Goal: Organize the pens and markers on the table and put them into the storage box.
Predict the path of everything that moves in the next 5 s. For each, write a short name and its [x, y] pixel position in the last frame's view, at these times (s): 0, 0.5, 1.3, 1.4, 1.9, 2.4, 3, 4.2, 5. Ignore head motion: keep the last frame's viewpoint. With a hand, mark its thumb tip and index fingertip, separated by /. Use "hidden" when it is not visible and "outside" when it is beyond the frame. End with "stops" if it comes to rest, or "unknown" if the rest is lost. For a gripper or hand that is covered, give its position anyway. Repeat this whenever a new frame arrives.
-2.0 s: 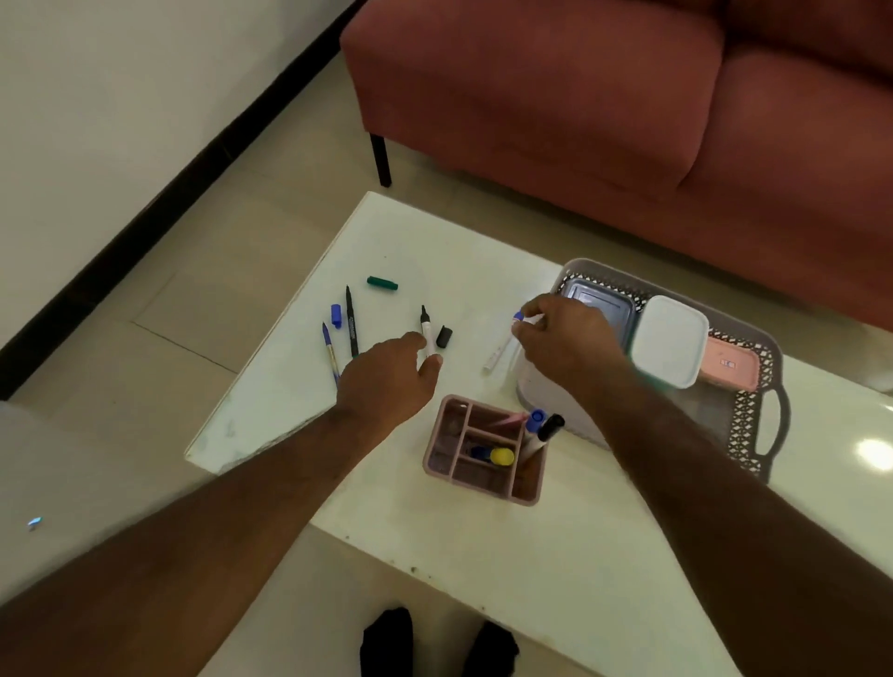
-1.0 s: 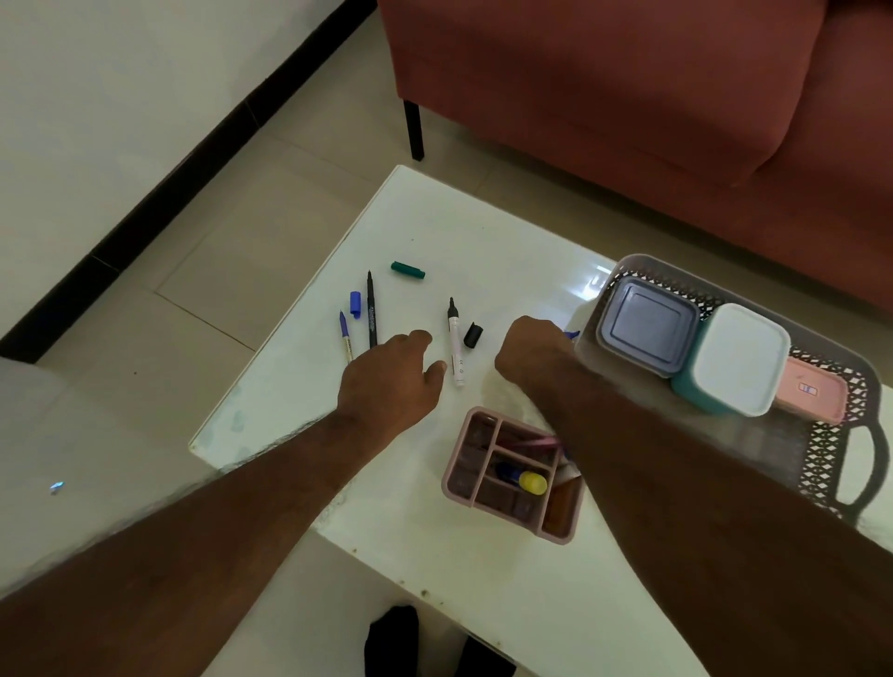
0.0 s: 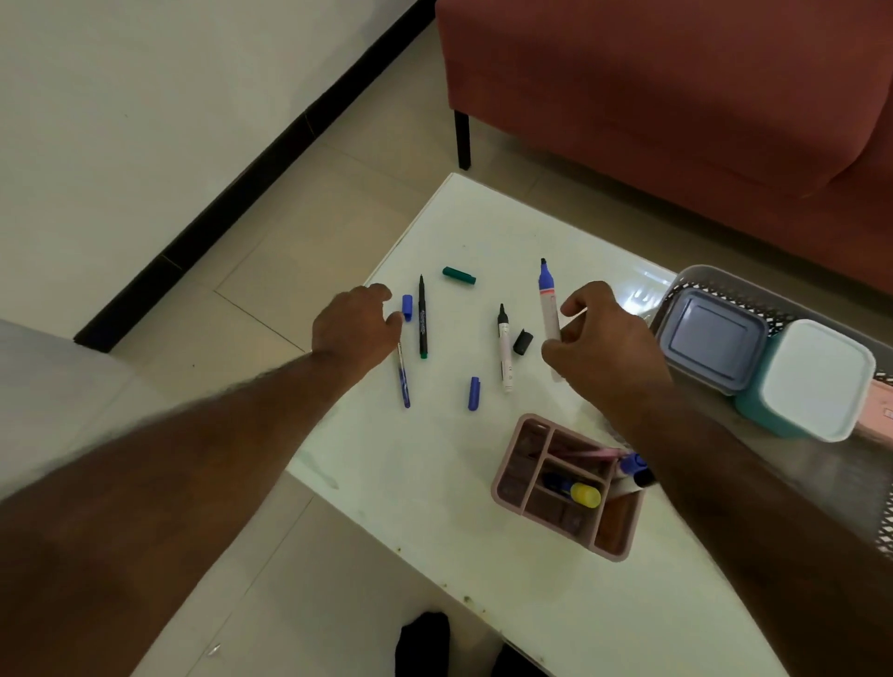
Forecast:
white marker with blue tip: [550, 314] [519, 327] [501, 350] [503, 352] [509, 361] [516, 362] [515, 347] [649, 492] [628, 498]
blue marker cap: [407, 306] [408, 300] [477, 296] [480, 299] [492, 308] [499, 313] [506, 328] [715, 464] [661, 489]
left hand: [399, 311]/[384, 292] [406, 300]/[397, 290] [476, 281]/[469, 283] [478, 283]/[471, 286] [493, 291]/[481, 290] [503, 303]/[491, 296] [504, 319]/[500, 311] [594, 434]/[562, 370] [572, 451]/[545, 367]
right hand: [543, 343]/[565, 309] [516, 362]/[531, 323] [500, 380]/[508, 353] [502, 384]/[509, 357] [511, 391]/[516, 365] [515, 386]/[524, 368] [525, 353]/[533, 372] [671, 487]/[679, 480] [642, 505]/[683, 473]

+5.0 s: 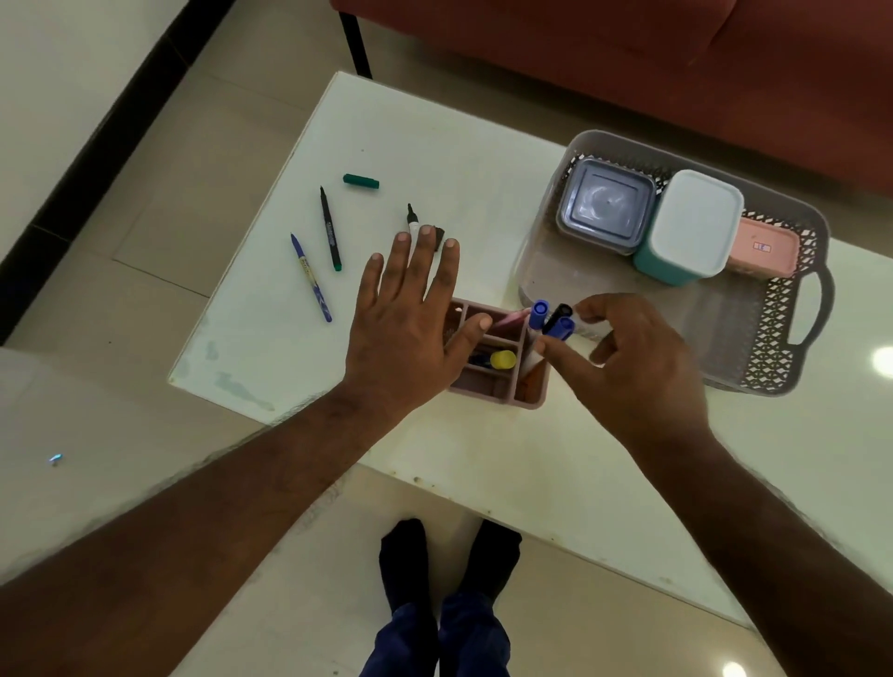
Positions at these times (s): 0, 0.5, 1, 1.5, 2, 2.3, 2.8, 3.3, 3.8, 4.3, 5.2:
white marker with black tip: [413, 222] [413, 222] [398, 223] [411, 213] [409, 203] [394, 190] [396, 205] [408, 222] [426, 209] [539, 302] [532, 373]
black marker cap: [438, 236] [438, 236] [432, 239] [448, 242] [457, 191] [455, 144] [450, 164] [446, 194] [459, 159] [567, 240] [555, 356]
left hand: [478, 314]/[443, 240] [426, 289]/[390, 236] [418, 253]/[392, 238] [434, 230]/[402, 228] [417, 215]/[402, 227] [410, 208]/[395, 214] [417, 218]/[402, 218] [427, 227]/[411, 225] [446, 213]/[427, 212] [465, 273]/[437, 219] [493, 329]/[466, 268]
right hand: [539, 342]/[575, 310] [463, 212]/[472, 195] [447, 246]/[430, 231] [448, 245]/[458, 232] [451, 177]/[454, 170] [463, 122]/[466, 117] [456, 148]/[459, 139] [457, 172]/[454, 166] [439, 177]/[456, 128] [539, 259]/[556, 236] [541, 374]/[572, 343]

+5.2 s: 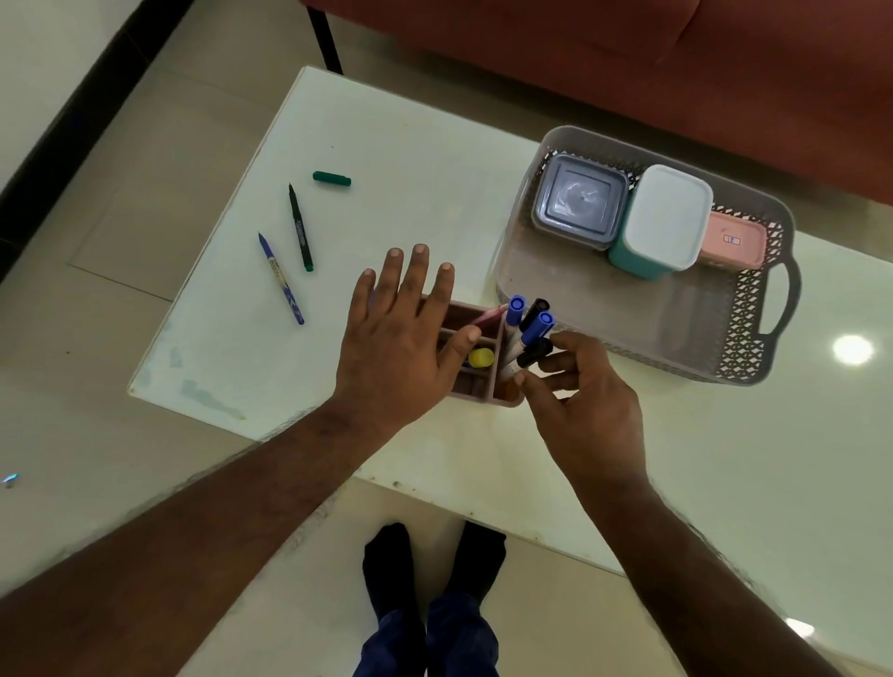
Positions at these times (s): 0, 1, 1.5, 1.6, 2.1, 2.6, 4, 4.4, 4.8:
blue ballpoint pen: [280, 279] [280, 279] [280, 279] [280, 279] [274, 274] [255, 256] [334, 281] [351, 272] [450, 250]
slim blue pen cap: [363, 295] [363, 295] [363, 305] [360, 311] [343, 262] [334, 229] [381, 255] [386, 252] [488, 189]
left hand: [471, 325]/[441, 264] [344, 285]/[309, 236] [306, 292]/[275, 274] [297, 287]/[271, 276] [277, 260]/[242, 273] [254, 268]/[246, 281] [327, 286]/[324, 288] [342, 274]/[339, 281] [416, 265]/[411, 259]
right hand: [521, 370]/[551, 338] [369, 232]/[374, 206] [339, 296]/[361, 273] [353, 299]/[362, 274] [353, 265]/[354, 244] [331, 232]/[326, 223] [378, 262]/[366, 248] [377, 260]/[371, 251] [478, 207]/[478, 184]

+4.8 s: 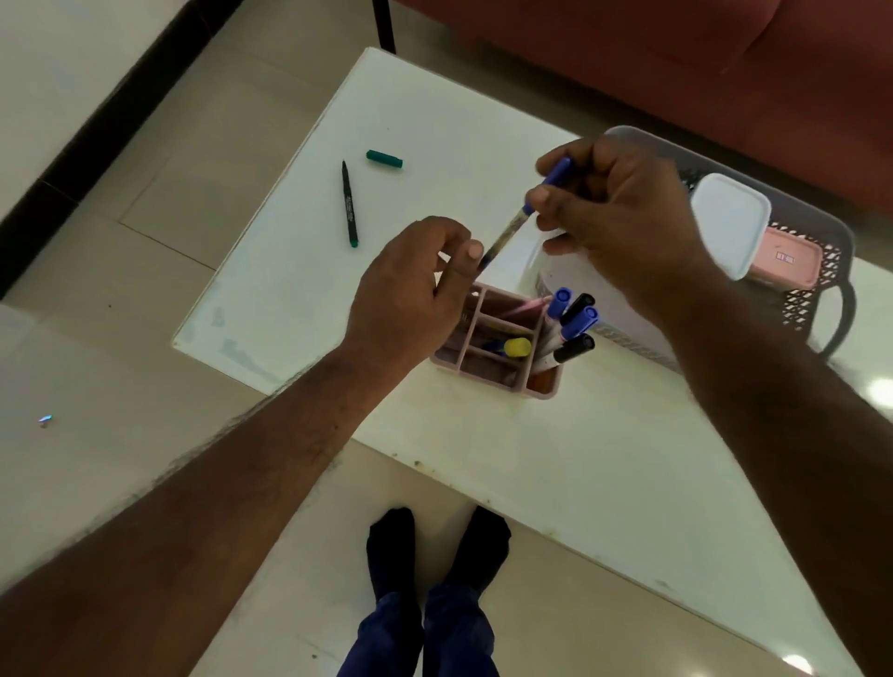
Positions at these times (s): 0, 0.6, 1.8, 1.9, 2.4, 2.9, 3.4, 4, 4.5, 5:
blue ballpoint pen: [508, 233] [498, 294] [501, 309] [498, 305] [495, 296] [514, 312] stops
slim blue pen cap: [554, 176] [511, 276] [522, 292] [517, 289] [510, 271] [541, 302] stops
black pen with green end: [349, 204] [349, 204] [349, 204] [349, 204] [349, 204] [349, 204] [349, 204] [347, 194] [342, 205] [378, 214]
green pen cap: [384, 159] [384, 159] [384, 159] [384, 159] [384, 159] [384, 159] [384, 159] [378, 154] [404, 147] [436, 138]
left hand: [472, 245]/[465, 241] [442, 270]/[425, 254] [420, 266]/[398, 252] [428, 267]/[407, 253] [446, 267]/[418, 208] [440, 271]/[411, 215] [423, 264]/[389, 211] [372, 231]/[358, 205] [337, 234]/[334, 231] [372, 234]/[368, 215]
right hand: [542, 193]/[544, 171] [509, 287]/[500, 262] [515, 310]/[519, 288] [514, 298]/[514, 280] [506, 285]/[489, 264] [503, 295]/[495, 254] [461, 247]/[473, 221] [395, 195]/[374, 160] [418, 192]/[410, 189] [441, 107]/[443, 112]

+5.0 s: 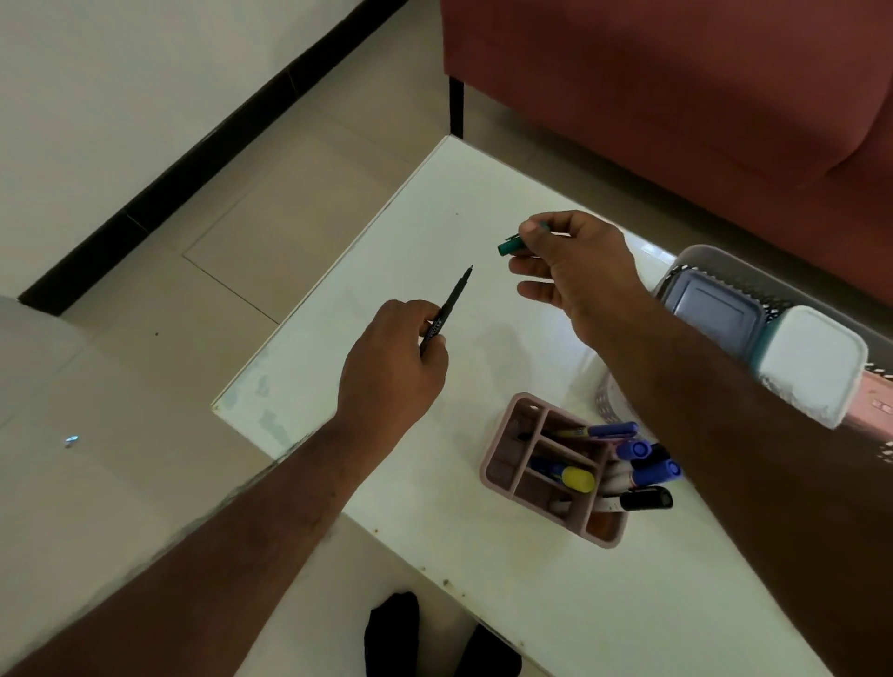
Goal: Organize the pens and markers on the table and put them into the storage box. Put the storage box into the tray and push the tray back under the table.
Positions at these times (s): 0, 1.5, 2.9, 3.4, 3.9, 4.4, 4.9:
white marker with blue tip: [621, 483] [621, 483] [621, 483] [621, 483] [621, 483] [613, 482] [647, 514]
blue marker cap: [657, 473] [657, 473] [657, 473] [657, 473] [657, 473] [644, 472] [690, 505]
white marker with black tip: [608, 504] [608, 504] [608, 504] [608, 504] [608, 504] [604, 506] [638, 541]
black marker cap: [646, 500] [646, 500] [646, 500] [646, 500] [646, 500] [636, 494] [677, 530]
blue ballpoint pen: [573, 433] [573, 433] [573, 433] [573, 433] [573, 433] [576, 432] [600, 454]
slim blue pen cap: [614, 430] [614, 430] [614, 430] [614, 430] [614, 430] [605, 422] [634, 443]
black pen with green end: [444, 313] [470, 345] [577, 429] [574, 440] [571, 450] [566, 448] [594, 473]
green pen cap: [513, 246] [506, 310] [591, 413] [594, 435] [596, 457] [589, 453] [621, 477]
pink compartment storage box: [557, 469] [557, 469] [557, 469] [557, 469] [557, 469] [561, 465] [578, 490]
left hand: [436, 335]/[434, 314] [475, 351]/[468, 327] [585, 478]/[539, 388] [578, 492]/[535, 392] [543, 473]/[516, 395] [504, 460]/[505, 430] [520, 492]/[530, 476]
right hand: [527, 223]/[526, 225] [517, 287]/[515, 278] [579, 427]/[579, 402] [576, 425]/[574, 384] [710, 518]/[703, 502] [635, 525]/[628, 493] [656, 556]/[645, 528]

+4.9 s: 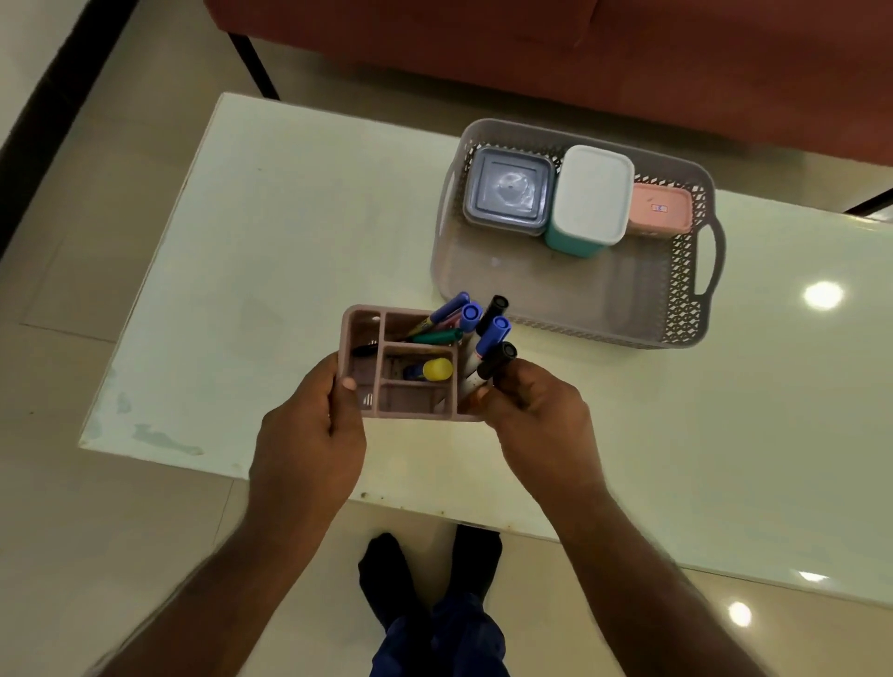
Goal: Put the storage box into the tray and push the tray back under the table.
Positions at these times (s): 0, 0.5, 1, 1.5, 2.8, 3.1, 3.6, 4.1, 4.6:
white marker with blue tip: [474, 359] [662, 259] [637, 250] [615, 265] [603, 269] [601, 295] [557, 457] [471, 671] outside
blue marker cap: [493, 335] [691, 233] [657, 227] [633, 245] [619, 249] [617, 273] [583, 428] [499, 636] outside
white marker with black tip: [472, 382] [653, 286] [631, 273] [611, 285] [599, 292] [595, 318] [547, 487] outside outside
black marker cap: [495, 360] [692, 261] [660, 250] [635, 265] [622, 269] [622, 295] [585, 465] outside outside
blue ballpoint pen: [423, 327] [604, 217] [593, 220] [577, 236] [563, 242] [555, 262] [501, 403] [414, 606] outside
slim blue pen cap: [449, 307] [644, 195] [617, 202] [597, 221] [582, 226] [578, 245] [535, 383] [451, 578] outside
black pen with green end: [407, 341] [590, 232] [587, 231] [572, 243] [563, 249] [555, 270] [489, 424] [396, 648] outside
green pen cap: [435, 336] [629, 227] [612, 227] [593, 242] [581, 248] [575, 270] [519, 424] [429, 640] outside
pink compartment storage box: [412, 363] [584, 258] [573, 257] [561, 268] [550, 273] [543, 295] [487, 444] [402, 651] outside
gray perforated tray with handles: [576, 235] [576, 235] [576, 235] [576, 235] [575, 236] [569, 253] [523, 399] [430, 604] outside
left hand: [345, 380]/[361, 367] [518, 246]/[519, 256] [529, 243]/[526, 254] [520, 262]/[516, 258] [451, 198]/[443, 206] [430, 211]/[426, 214] [342, 340]/[344, 337] [220, 568]/[239, 533] outside/[104, 674]
right hand: [485, 387]/[478, 371] [662, 301]/[655, 282] [641, 280]/[633, 268] [621, 292]/[617, 281] [714, 263]/[697, 265] [719, 284]/[699, 284] [706, 447]/[685, 433] [617, 645]/[602, 612] outside

